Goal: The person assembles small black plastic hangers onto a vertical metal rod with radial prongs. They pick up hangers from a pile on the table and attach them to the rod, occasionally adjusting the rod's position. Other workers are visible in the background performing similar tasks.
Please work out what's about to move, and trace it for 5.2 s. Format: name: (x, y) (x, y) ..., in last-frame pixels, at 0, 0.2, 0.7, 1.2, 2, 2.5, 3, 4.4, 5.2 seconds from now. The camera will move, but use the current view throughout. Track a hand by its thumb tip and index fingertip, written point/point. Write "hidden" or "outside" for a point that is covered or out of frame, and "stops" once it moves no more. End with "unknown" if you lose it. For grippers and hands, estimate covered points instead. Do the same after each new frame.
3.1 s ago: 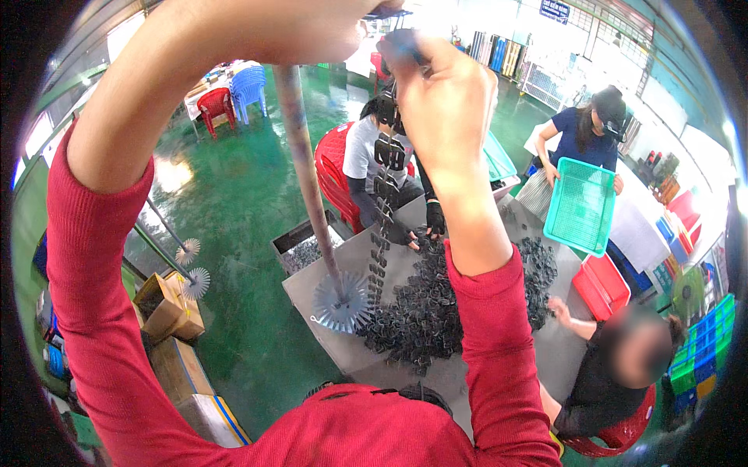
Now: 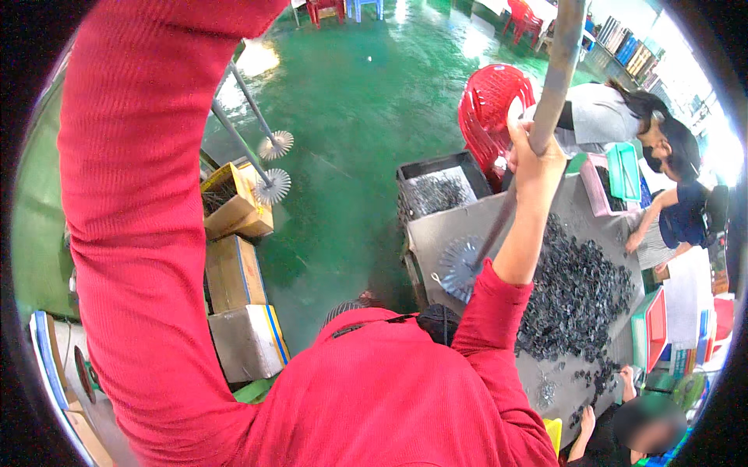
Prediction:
metal rod rack with dark blue pronged discs: (540, 140) (470, 70) outside outside outside (302, 27) (318, 52) (405, 1) (400, 2)
metal rod rack with grey pronged discs: (231, 131) (231, 131) (231, 131) (231, 131) (231, 131) (228, 108) (227, 91) (369, 80) (400, 75)
left hand: outside outside outside outside outside (280, 22)/(286, 26) (296, 53)/(317, 57) outside/(412, 4) (410, 3)/(418, 4)
right hand: (511, 118)/(512, 126) (459, 59)/(466, 73) outside (342, 7)/(342, 9) (316, 27)/(314, 25) (276, 8)/(265, 9) (187, 93)/(181, 96) (394, 27)/(407, 28) (409, 22)/(429, 19)

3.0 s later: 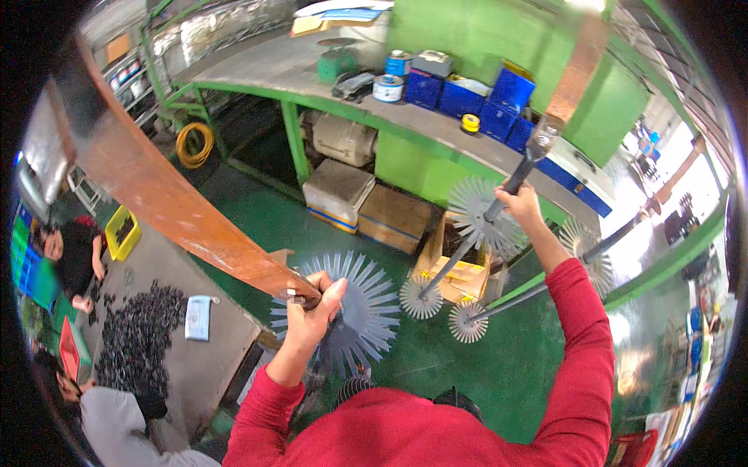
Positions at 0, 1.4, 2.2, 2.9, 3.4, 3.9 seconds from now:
metal rod rack with dark blue pronged discs: (330, 313) outside outside outside outside outside
metal rod rack with grey pronged discs: (467, 241) (399, 453) outside (411, 458) (426, 461) outside
metal rod rack with beige pronged discs: (566, 269) (566, 269) (566, 269) (563, 266) (593, 281) (633, 380)
left hand: (342, 281)/(324, 305) outside outside outside outside outside
right hand: (496, 193)/(502, 187) outside outside (602, 215)/(598, 193) (642, 222)/(630, 217) (690, 357)/(690, 345)

